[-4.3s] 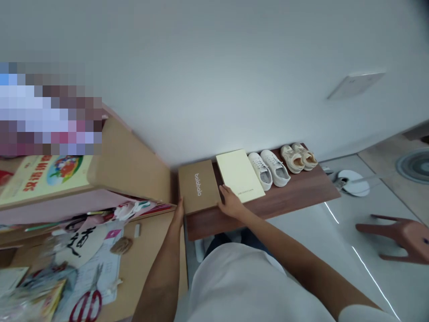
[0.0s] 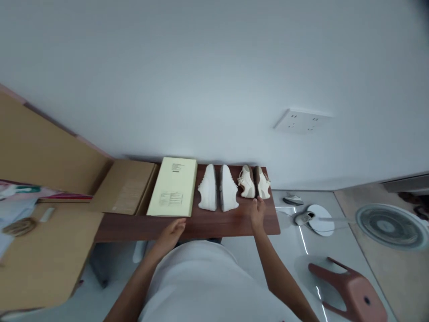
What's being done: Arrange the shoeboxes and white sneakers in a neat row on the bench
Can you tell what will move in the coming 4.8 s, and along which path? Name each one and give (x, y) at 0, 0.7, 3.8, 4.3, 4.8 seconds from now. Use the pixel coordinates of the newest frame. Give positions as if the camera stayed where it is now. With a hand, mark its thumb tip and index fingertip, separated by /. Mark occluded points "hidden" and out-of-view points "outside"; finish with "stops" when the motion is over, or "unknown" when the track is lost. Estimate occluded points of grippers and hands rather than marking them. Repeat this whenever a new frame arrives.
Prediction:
brown balabala shoebox: (126, 187) (126, 187) (98, 178) (105, 182) (130, 183)
left hand: (187, 224)/(189, 221) (116, 215)/(106, 198) (83, 193)/(101, 184) (92, 197)/(104, 185) (119, 194)/(129, 195)
right hand: (251, 201)/(254, 197) (167, 221)/(169, 203) unknown

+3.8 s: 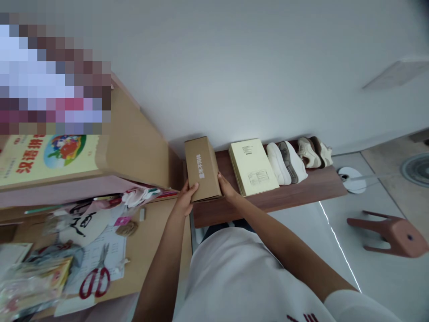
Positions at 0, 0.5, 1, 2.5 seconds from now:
brown balabala shoebox: (202, 169) (203, 173) (215, 171) (208, 170)
left hand: (199, 184)/(197, 175) (200, 187)/(195, 177) (202, 184)/(205, 183) (197, 181)/(186, 176)

